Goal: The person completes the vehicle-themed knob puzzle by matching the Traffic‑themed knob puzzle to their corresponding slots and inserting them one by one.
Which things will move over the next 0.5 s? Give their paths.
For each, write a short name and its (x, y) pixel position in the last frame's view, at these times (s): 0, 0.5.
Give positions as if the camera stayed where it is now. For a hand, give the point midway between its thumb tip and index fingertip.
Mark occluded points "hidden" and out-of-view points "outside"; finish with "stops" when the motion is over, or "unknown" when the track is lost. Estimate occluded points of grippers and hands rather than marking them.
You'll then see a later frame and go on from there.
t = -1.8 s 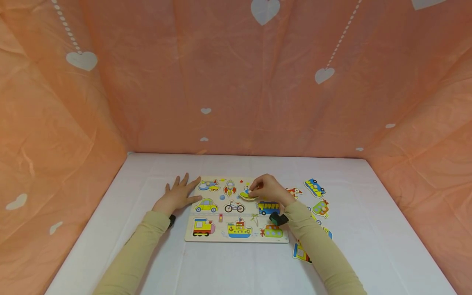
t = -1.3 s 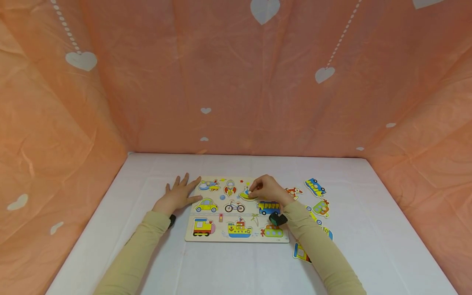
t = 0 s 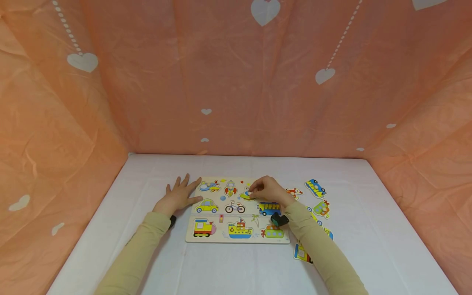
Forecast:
right hand: (246, 195) (256, 191)

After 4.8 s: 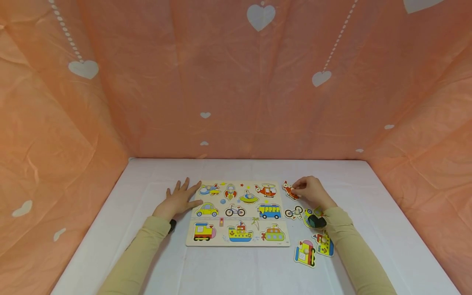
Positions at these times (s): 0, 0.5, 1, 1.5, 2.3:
red helicopter puzzle piece: (291, 192) (290, 191) (290, 189) (285, 188) (274, 190)
right hand: (290, 190) (289, 189) (289, 187) (284, 187) (271, 188)

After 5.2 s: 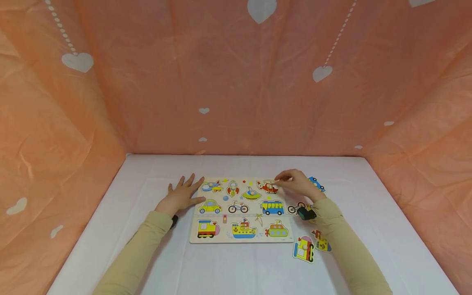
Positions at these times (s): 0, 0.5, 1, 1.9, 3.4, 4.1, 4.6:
right hand: (273, 183) (290, 185) (303, 193) (308, 208) (310, 216) stops

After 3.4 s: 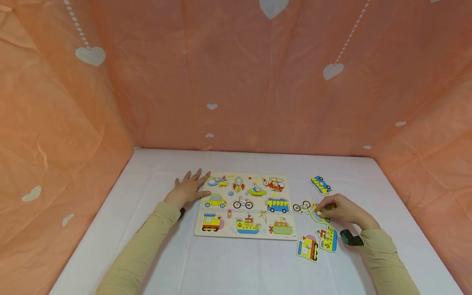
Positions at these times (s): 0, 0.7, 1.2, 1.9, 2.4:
yellow car puzzle piece: (319, 214) (316, 215) (313, 215) (290, 202) (268, 200)
right hand: (315, 215) (314, 212) (314, 213) (288, 202) (268, 198)

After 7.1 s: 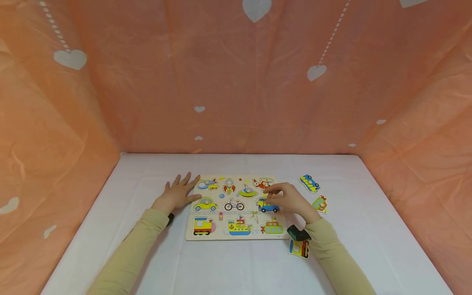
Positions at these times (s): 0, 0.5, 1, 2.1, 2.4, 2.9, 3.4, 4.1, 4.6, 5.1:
bicycle puzzle piece: hidden (290, 206) (292, 206) (295, 206) (294, 205) (295, 205) (295, 207) (296, 205) (295, 199) (280, 195)
right hand: (262, 198) (280, 199) (290, 203) (293, 205) (292, 204) (293, 205) (293, 205) (292, 203) (291, 197) (276, 194)

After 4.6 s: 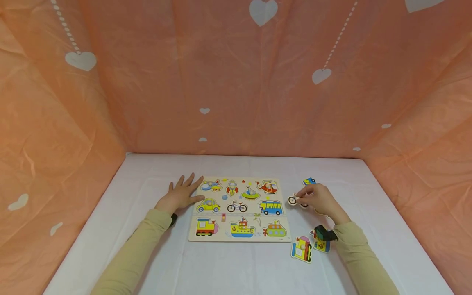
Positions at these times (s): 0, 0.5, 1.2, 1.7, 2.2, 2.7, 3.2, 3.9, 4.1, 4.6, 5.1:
bicycle puzzle piece: (298, 202) (283, 198) (260, 200) (248, 204) (240, 207) (237, 207) stops
right hand: (294, 200) (279, 196) (256, 199) (244, 203) (236, 206) (233, 207) (232, 206) (231, 207) (231, 206) (235, 205) (246, 201)

